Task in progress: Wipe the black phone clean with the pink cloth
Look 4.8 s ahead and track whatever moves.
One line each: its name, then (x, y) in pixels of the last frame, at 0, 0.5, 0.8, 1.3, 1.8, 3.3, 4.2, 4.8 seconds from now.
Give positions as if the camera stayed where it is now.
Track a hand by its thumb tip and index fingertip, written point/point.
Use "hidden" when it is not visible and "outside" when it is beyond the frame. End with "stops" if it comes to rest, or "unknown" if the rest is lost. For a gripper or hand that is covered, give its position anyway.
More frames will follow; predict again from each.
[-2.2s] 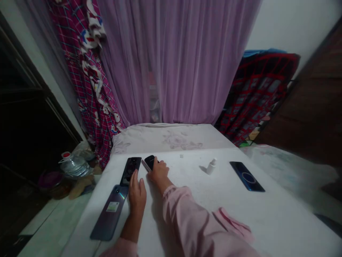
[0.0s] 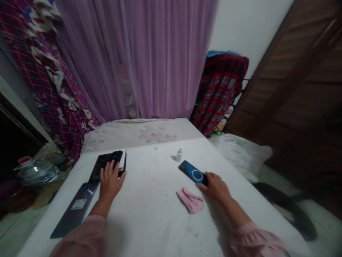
black phone with blue-lit screen: (194, 173) (168, 176) (148, 179) (147, 178) (150, 180) (154, 181) (153, 158) (153, 158)
pink cloth: (191, 201) (191, 201) (191, 201) (183, 196) (184, 194) (166, 175) (161, 175) (156, 176)
left hand: (123, 172)/(119, 163) (123, 172)/(119, 163) (131, 179)/(130, 168) (140, 185)/(143, 167) (145, 188)/(142, 174) (156, 197)/(156, 187) (163, 180)/(161, 175) (155, 169)/(154, 171)
right hand: (199, 183)/(204, 173) (175, 188)/(178, 176) (159, 188)/(159, 173) (188, 204)/(183, 194) (188, 200)/(183, 193) (167, 181)/(166, 172) unknown

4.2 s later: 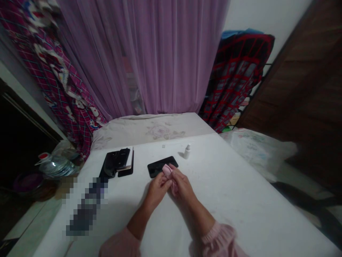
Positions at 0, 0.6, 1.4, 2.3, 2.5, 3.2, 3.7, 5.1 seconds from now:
pink cloth: (170, 176) (165, 173) (179, 157) (179, 160) (178, 159) (171, 167) (169, 179) (194, 180)
small white spray bottle: (187, 152) (187, 150) (189, 161) (186, 161) (186, 161) (201, 149) stops
left hand: (172, 181)/(170, 175) (163, 169)/(162, 171) (170, 156)/(175, 156) (167, 157)/(173, 157) (167, 155)/(172, 155) (161, 160)/(165, 159) (162, 167)/(167, 167) (173, 178)/(171, 179)

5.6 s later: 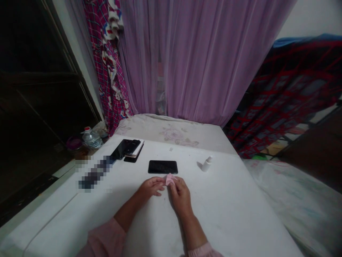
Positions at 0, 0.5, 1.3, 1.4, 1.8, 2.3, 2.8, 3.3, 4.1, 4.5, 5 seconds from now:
black phone with blue-lit screen: (163, 167) (160, 165) (158, 170) (155, 172) (159, 173) (159, 180) (159, 181) (159, 180) (161, 178) stops
pink cloth: (170, 180) (180, 176) (160, 170) (161, 173) (166, 173) (176, 178) (175, 179) (168, 178) (177, 183) (180, 185) (166, 184)
left hand: (163, 181)/(163, 181) (154, 174)/(154, 160) (153, 182)/(155, 161) (153, 182)/(154, 161) (152, 183)/(154, 162) (152, 188)/(153, 166) stops
right hand: (172, 183)/(168, 179) (182, 178)/(182, 173) (160, 176)/(159, 169) (164, 178)/(162, 170) (166, 179)/(164, 172) (178, 184)/(176, 175) (177, 187)/(174, 176) (165, 182)/(163, 177) (172, 189)/(169, 180) (177, 192)/(172, 184) (160, 189)/(157, 186)

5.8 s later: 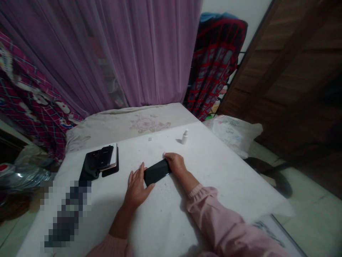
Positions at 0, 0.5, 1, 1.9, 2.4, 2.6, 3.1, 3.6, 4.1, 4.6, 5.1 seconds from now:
black phone with blue-lit screen: (158, 171) (160, 171) (160, 170) (157, 172) (157, 167) (154, 163) (149, 153) stops
pink cloth: (165, 156) (176, 166) (168, 163) hidden hidden (158, 160) (153, 148) (153, 146) (154, 146) (156, 144) (158, 144)
left hand: (150, 182)/(143, 163) (150, 182)/(144, 164) (158, 180)/(156, 167) (157, 181)/(156, 168) (154, 177)/(154, 166) (151, 171)/(151, 161) (150, 158)/(148, 149) stops
right hand: (166, 156)/(161, 156) (178, 170)/(174, 166) (165, 176)/(162, 168) (162, 171)/(160, 163) (163, 169)/(161, 161) (159, 169)/(155, 162) (152, 155)/(149, 150) (153, 155)/(150, 148) (154, 154)/(151, 148) (154, 151)/(153, 145) (156, 150)/(155, 144)

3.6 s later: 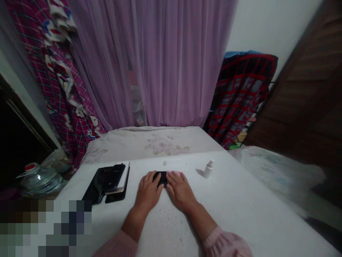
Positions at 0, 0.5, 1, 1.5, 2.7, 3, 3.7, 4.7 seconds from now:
right hand: (168, 185)/(165, 176) (169, 184)/(166, 176) (169, 180)/(169, 171) (172, 179)/(171, 171) (171, 181)/(169, 172) (169, 182)/(166, 173) (171, 179)/(170, 171) (168, 183)/(167, 173)

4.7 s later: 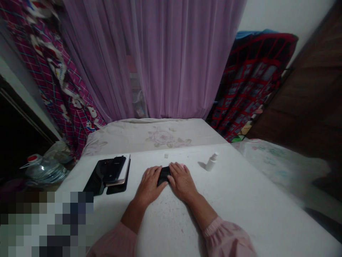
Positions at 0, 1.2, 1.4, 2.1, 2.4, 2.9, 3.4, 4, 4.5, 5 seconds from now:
pink cloth: hidden hidden (172, 167) (172, 169) (178, 165) (178, 165) (177, 166) (177, 165) (174, 165) (182, 166)
right hand: (169, 175)/(168, 166) (172, 174)/(173, 165) (168, 180)/(167, 168) (166, 184)/(166, 170) (173, 176)/(175, 166) (172, 177)/(174, 166) (170, 178)/(171, 167) (172, 175)/(173, 165) (170, 177)/(169, 167) (170, 176)/(169, 167)

